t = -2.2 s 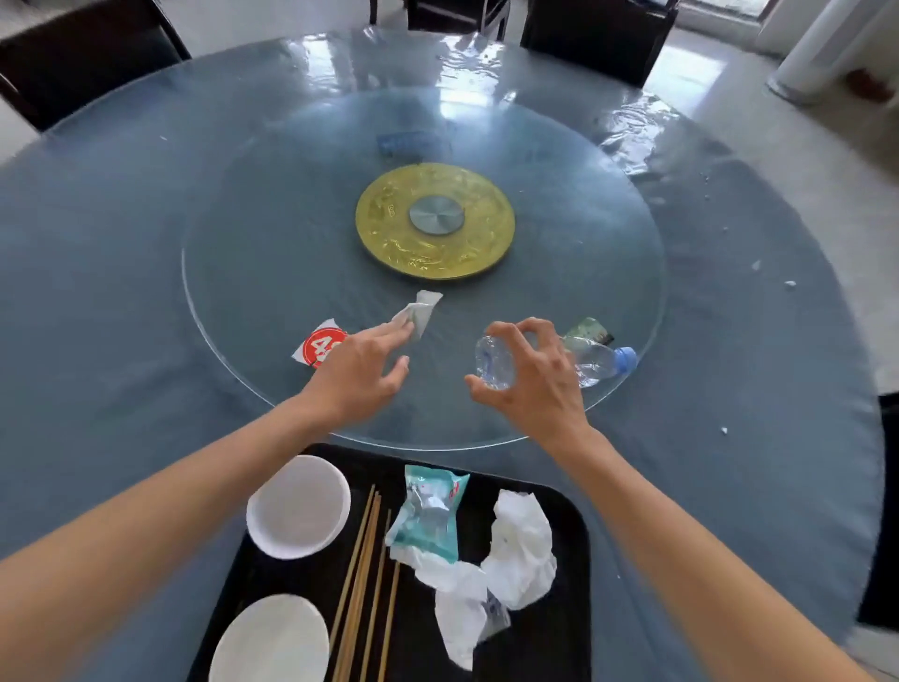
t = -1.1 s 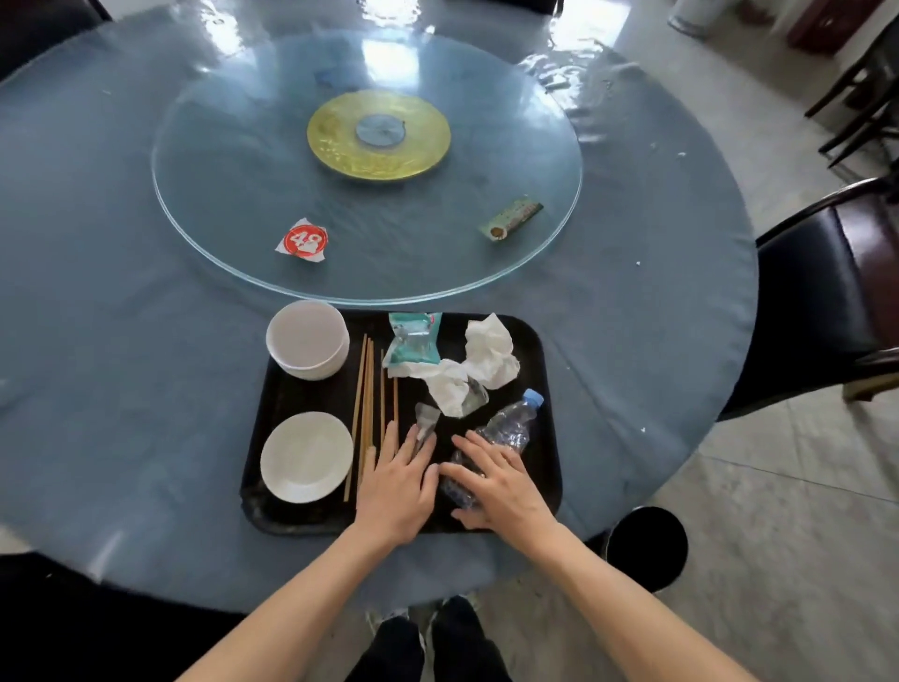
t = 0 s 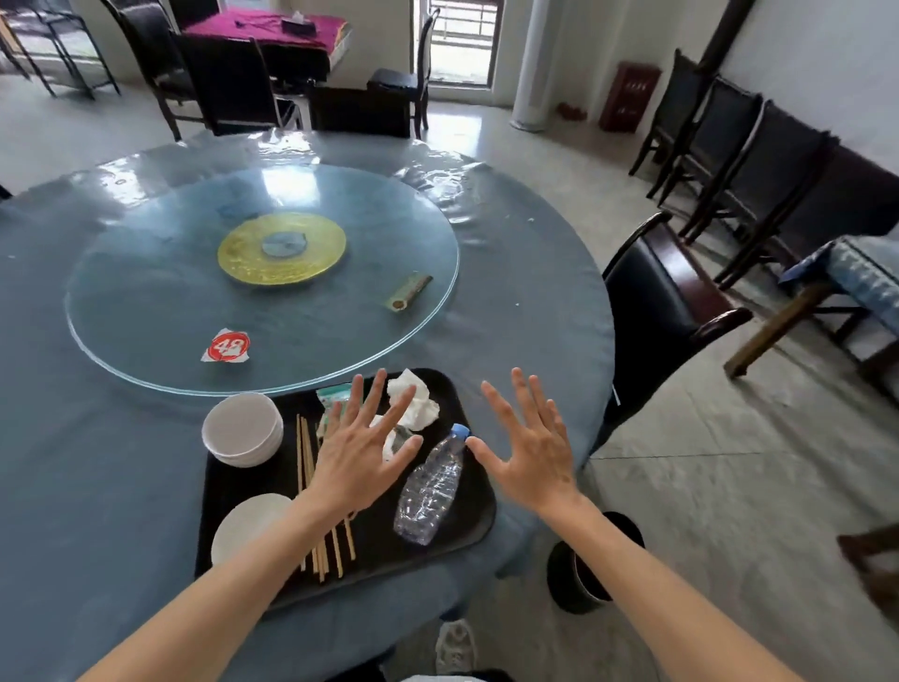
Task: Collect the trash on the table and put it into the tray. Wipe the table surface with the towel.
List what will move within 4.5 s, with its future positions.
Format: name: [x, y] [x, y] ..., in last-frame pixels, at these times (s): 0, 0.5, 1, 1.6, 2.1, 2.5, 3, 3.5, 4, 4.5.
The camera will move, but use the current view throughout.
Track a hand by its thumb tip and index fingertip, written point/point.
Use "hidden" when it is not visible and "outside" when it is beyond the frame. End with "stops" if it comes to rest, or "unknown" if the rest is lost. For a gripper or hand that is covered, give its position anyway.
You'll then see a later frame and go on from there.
left hand: [416, 438]/[410, 385] [478, 556]/[500, 485] outside unknown
right hand: [474, 439]/[490, 383] [547, 593]/[598, 534] outside unknown

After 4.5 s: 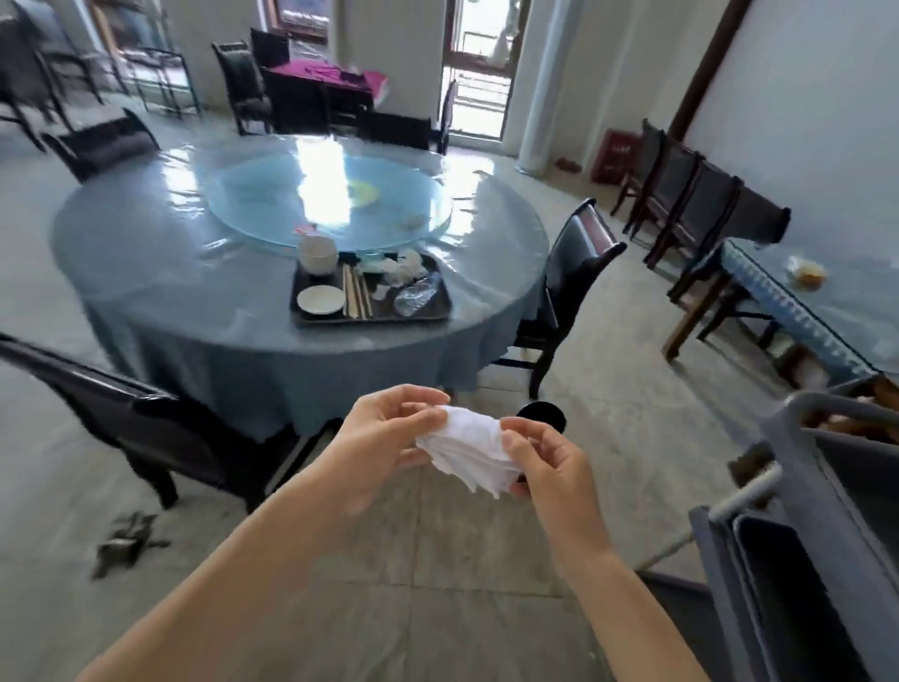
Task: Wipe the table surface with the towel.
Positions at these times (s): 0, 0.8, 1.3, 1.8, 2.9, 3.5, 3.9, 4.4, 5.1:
white towel: [469, 449] outside outside outside [68, 215] [75, 206] [83, 179] [116, 239] [121, 234]
left hand: [443, 418]/[448, 408] outside outside outside [43, 206]/[75, 196] [86, 174]/[90, 180] [70, 139]/[75, 153] [125, 213]/[133, 217] [56, 249]/[71, 249]
right hand: [508, 437]/[499, 428] [22, 267]/[19, 263] outside outside [64, 216]/[77, 211] [105, 206]/[113, 209] [105, 196]/[104, 195] [164, 256]/[177, 256] [98, 248]/[98, 250]

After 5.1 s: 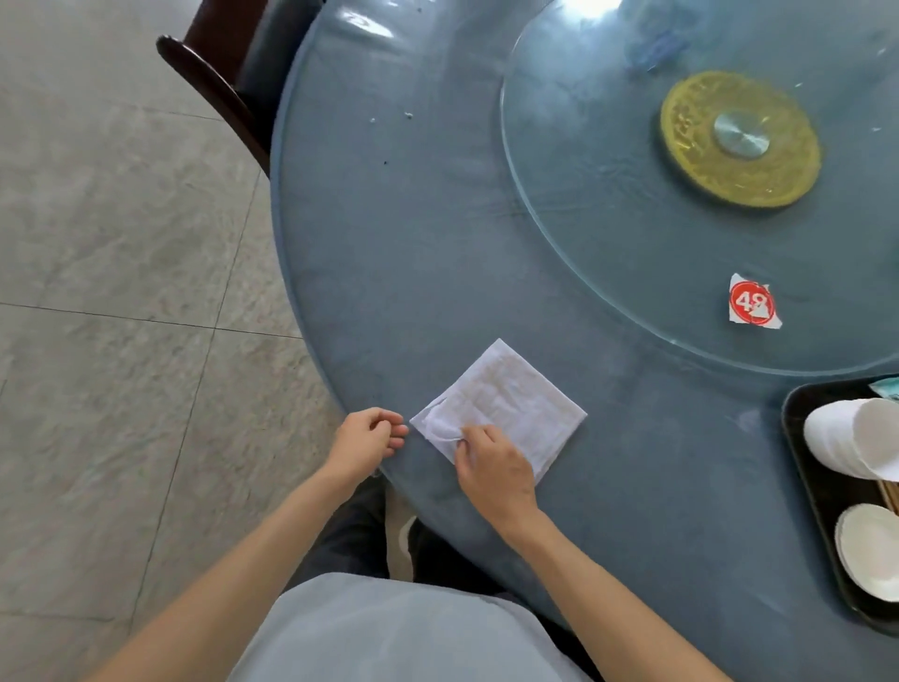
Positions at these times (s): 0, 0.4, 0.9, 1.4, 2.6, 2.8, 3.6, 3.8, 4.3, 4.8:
white towel: [500, 412] [513, 415] [509, 427] [540, 390] [463, 363] [445, 327] [383, 103] [387, 81] [402, 29] outside
left hand: [377, 433]/[400, 429] [451, 427]/[426, 422] [474, 409]/[454, 416] [423, 423]/[421, 410] [449, 413]/[451, 364] [432, 372]/[434, 324] [368, 131]/[382, 93] [370, 106]/[387, 73] [382, 49]/[405, 22] [402, 5]/outside
right hand: [466, 445]/[468, 451] [567, 388]/[565, 397] [530, 403]/[539, 428] [664, 322]/[672, 353] [471, 416]/[466, 370] [452, 379]/[449, 332] [382, 142]/[391, 104] [388, 118]/[396, 83] [394, 58]/[412, 31] [412, 17]/outside

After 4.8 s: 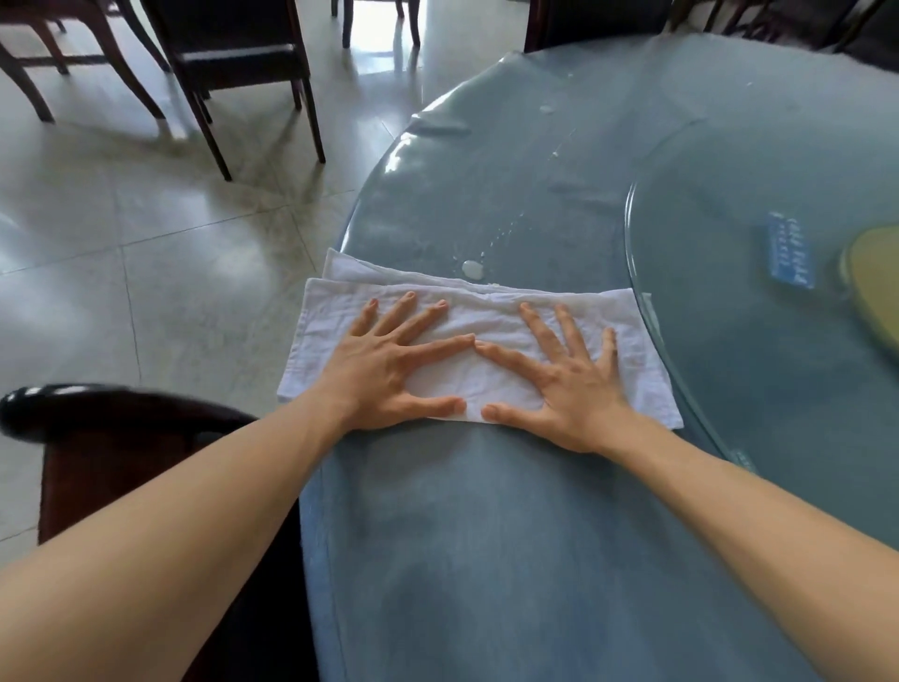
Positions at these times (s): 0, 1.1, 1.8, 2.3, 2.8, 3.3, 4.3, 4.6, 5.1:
white towel: [476, 349] [471, 214] [505, 152] [530, 115] [558, 92] [595, 68] [653, 60] [674, 55] [677, 54]
left hand: [460, 400]/[471, 328] [444, 243]/[477, 194] [476, 170]/[512, 138] [502, 130]/[539, 103] [531, 103]/[568, 82] [568, 77]/[606, 64] [621, 63]/[664, 60] [644, 57]/[687, 58] [651, 56]/[693, 53]
right hand: [488, 408]/[484, 338] [465, 257]/[485, 208] [489, 179]/[517, 152] [514, 143]/[542, 118] [540, 112]/[569, 97] [578, 76]/[609, 75] [629, 73]/[664, 65] [650, 58]/[687, 61] [652, 61]/[692, 59]

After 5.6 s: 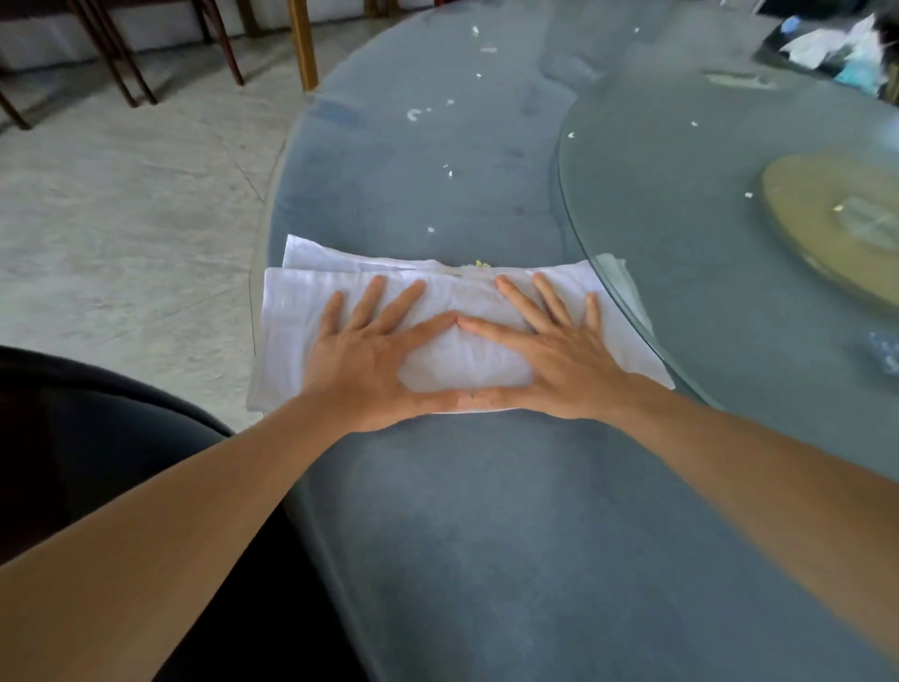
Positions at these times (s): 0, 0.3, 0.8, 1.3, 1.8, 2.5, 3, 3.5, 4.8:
white towel: [458, 336] [426, 279] [391, 182] [403, 137] [444, 70] [492, 29] [544, 4] [578, 3] [684, 6]
left hand: [469, 392]/[454, 301] [430, 327]/[427, 250] [379, 211]/[397, 159] [390, 159]/[413, 118] [428, 81]/[455, 61] [474, 37]/[503, 27] [527, 7]/[558, 4] [561, 4]/[592, 3] outside/[702, 11]
right hand: [473, 392]/[465, 313] [437, 326]/[437, 261] [389, 222]/[404, 173] [398, 166]/[417, 130] [433, 85]/[457, 71] [477, 33]/[504, 30] [528, 6]/[556, 7] [562, 3]/[590, 6] [668, 5]/[698, 12]

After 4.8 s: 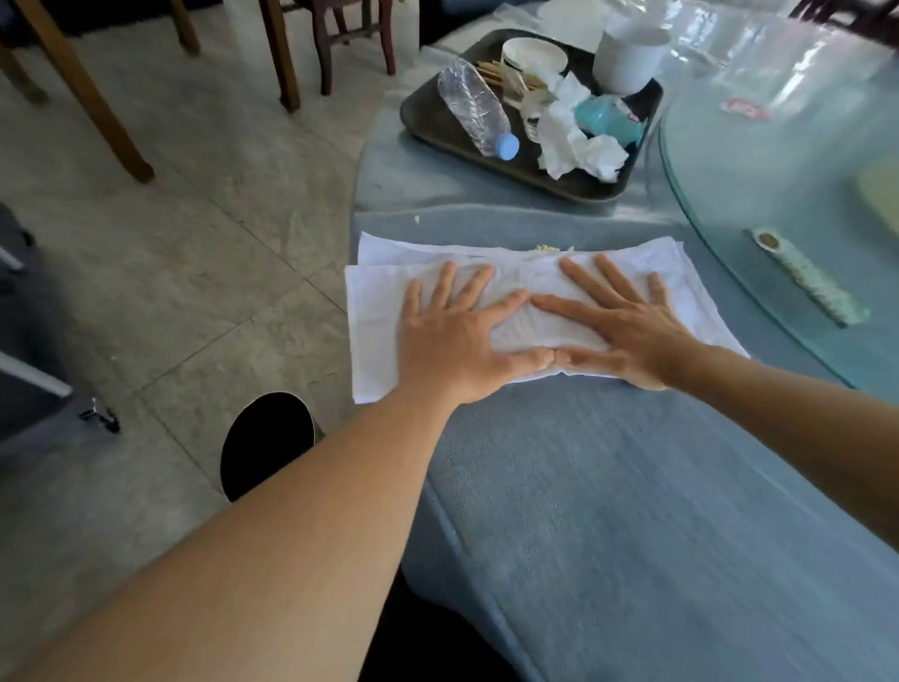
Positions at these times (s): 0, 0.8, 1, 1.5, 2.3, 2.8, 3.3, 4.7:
white towel: [531, 315] [525, 301] [530, 292] [544, 294] [553, 310] [564, 307] [601, 274] [726, 114]
left hand: [556, 350]/[525, 281] [551, 335]/[524, 279] [549, 335]/[524, 279] [552, 343]/[525, 284] [515, 390]/[522, 320] [538, 250]/[534, 251] [576, 248]/[563, 240] [694, 57]/[685, 83]
right hand: [561, 354]/[541, 290] [552, 346]/[541, 283] [552, 341]/[540, 281] [553, 347]/[544, 279] [555, 348]/[555, 304] [575, 343]/[634, 396] [672, 289]/[655, 294] [898, 139]/outside

